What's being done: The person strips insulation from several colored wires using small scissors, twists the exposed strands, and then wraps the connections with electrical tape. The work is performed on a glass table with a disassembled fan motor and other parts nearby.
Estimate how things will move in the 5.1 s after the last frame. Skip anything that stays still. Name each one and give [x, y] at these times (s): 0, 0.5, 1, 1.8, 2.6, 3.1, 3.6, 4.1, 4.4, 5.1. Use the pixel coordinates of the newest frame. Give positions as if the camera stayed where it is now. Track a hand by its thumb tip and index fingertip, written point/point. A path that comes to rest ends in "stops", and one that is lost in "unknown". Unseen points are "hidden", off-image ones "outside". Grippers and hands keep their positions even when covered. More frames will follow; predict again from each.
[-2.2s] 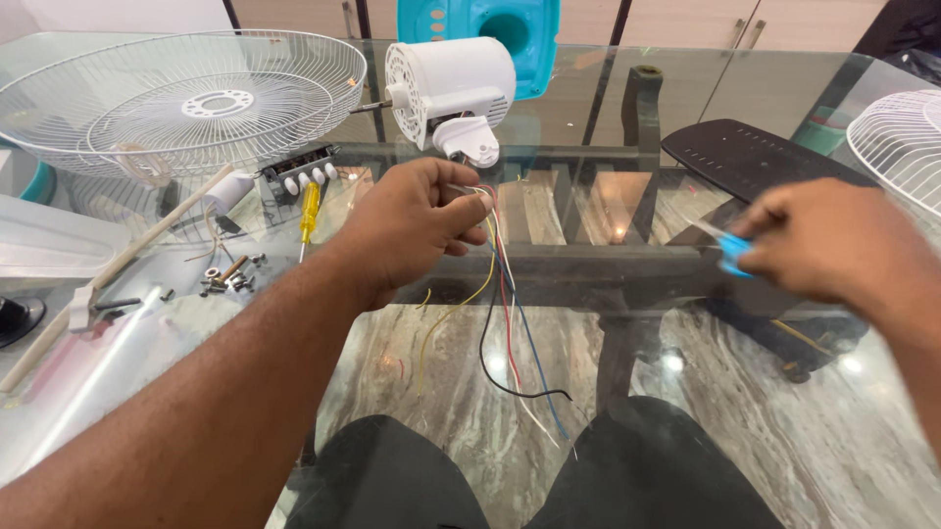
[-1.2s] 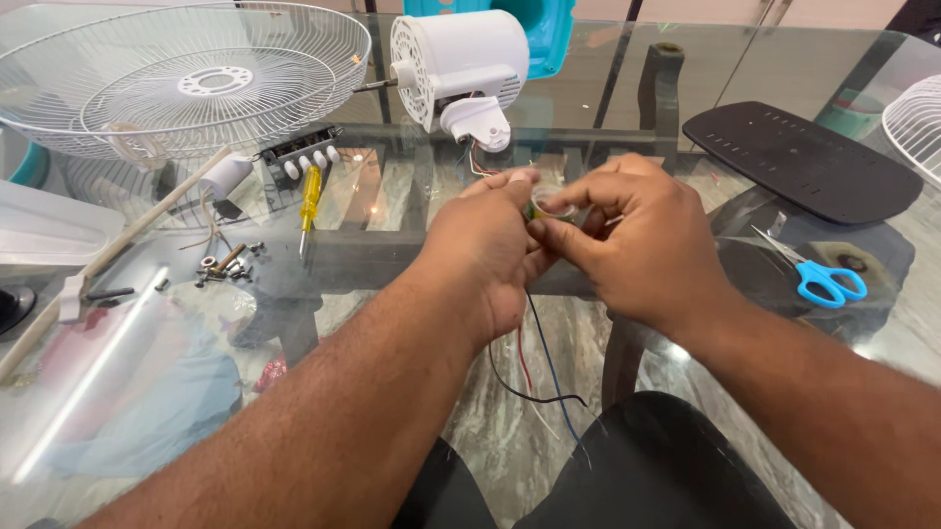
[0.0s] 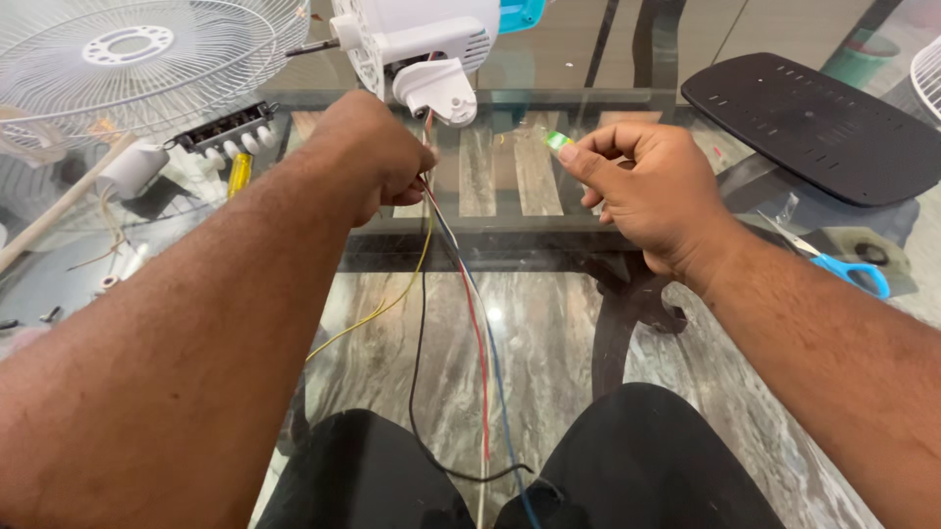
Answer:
green-yellow electrical tape roll: [562, 144] [622, 140] [546, 143] [599, 170] [719, 192] [776, 265] [754, 202] [568, 181] [545, 191] [568, 182]
bunch of colored motor wires: [468, 291] [480, 278] [533, 271] [491, 293] [541, 260] [543, 282] [541, 273] [541, 274] [557, 277] [543, 287]
left hand: [431, 155]/[420, 168] [449, 161]/[448, 184] [509, 199]/[511, 207] [463, 242]/[446, 284] [428, 264]/[439, 279] [547, 361]/[513, 386] [399, 287]/[377, 289] [469, 288]/[460, 291] [483, 289]/[471, 296] [477, 232]/[491, 245]
right hand: [562, 152]/[567, 167] [633, 109]/[598, 141] [502, 155]/[499, 171] [565, 173]/[567, 186] [676, 202]/[715, 223] [717, 288]/[756, 307] [689, 251]/[736, 235] [522, 234]/[576, 206] [521, 234]/[558, 201] [534, 229]/[570, 202]

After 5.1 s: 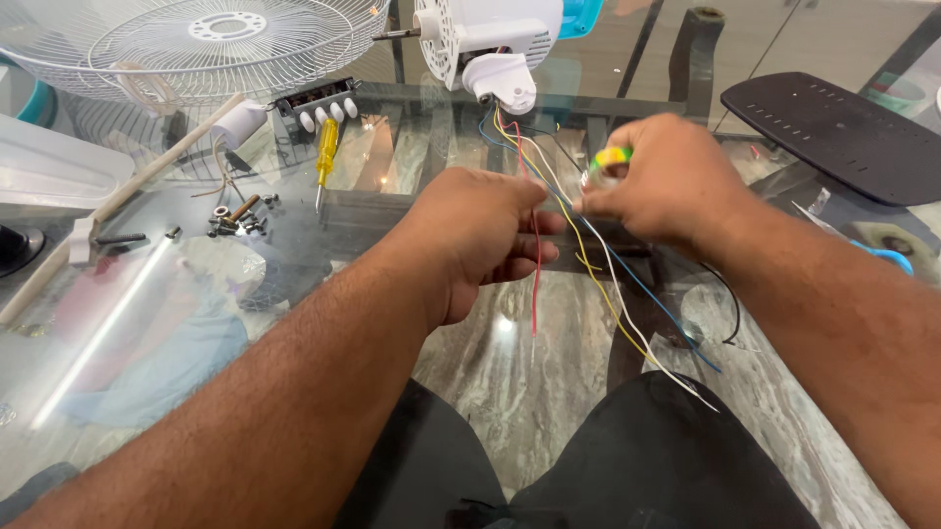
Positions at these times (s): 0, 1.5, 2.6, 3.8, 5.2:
green-yellow electrical tape roll: [612, 162] [628, 163] [636, 158] [634, 154] [591, 207]
bunch of colored motor wires: [585, 250] [583, 249] [493, 187] [535, 242] [517, 249]
left hand: [535, 191]/[545, 205] [531, 155]/[492, 162] [451, 108]/[462, 120] [526, 212]/[466, 249] [523, 120]/[485, 127]
right hand: [578, 202]/[610, 181] [603, 195]/[626, 191] [608, 190]/[631, 188] [590, 188]/[596, 180] [560, 239]/[533, 202]

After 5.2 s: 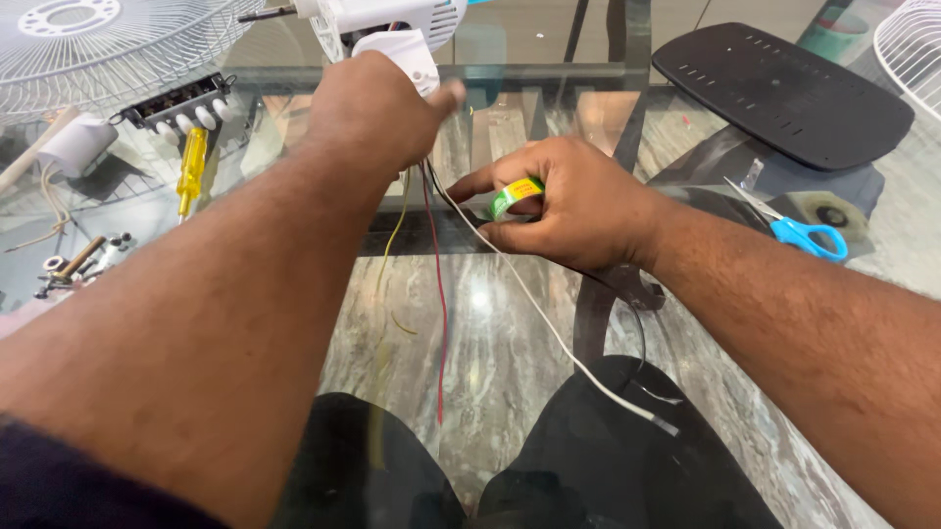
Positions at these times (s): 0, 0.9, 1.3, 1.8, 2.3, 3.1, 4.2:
green-yellow electrical tape roll: [516, 198] [567, 128] [557, 129] [527, 144] [470, 253] [502, 116] [437, 133]
bunch of colored motor wires: [444, 250] [423, 274] [460, 292] [520, 256] [439, 253] [437, 283] [433, 287]
left hand: [437, 98]/[397, 110] [397, 146]/[404, 141] [457, 193]/[466, 196] [485, 295]/[463, 371] [398, 113]/[430, 122] [387, 113]/[406, 129] [421, 117]/[440, 139]
right hand: [484, 239]/[451, 197] [515, 161]/[545, 167] [493, 142]/[520, 156] [471, 164]/[465, 181] [413, 290]/[479, 281] [510, 52]/[491, 123] [435, 103]/[435, 138]

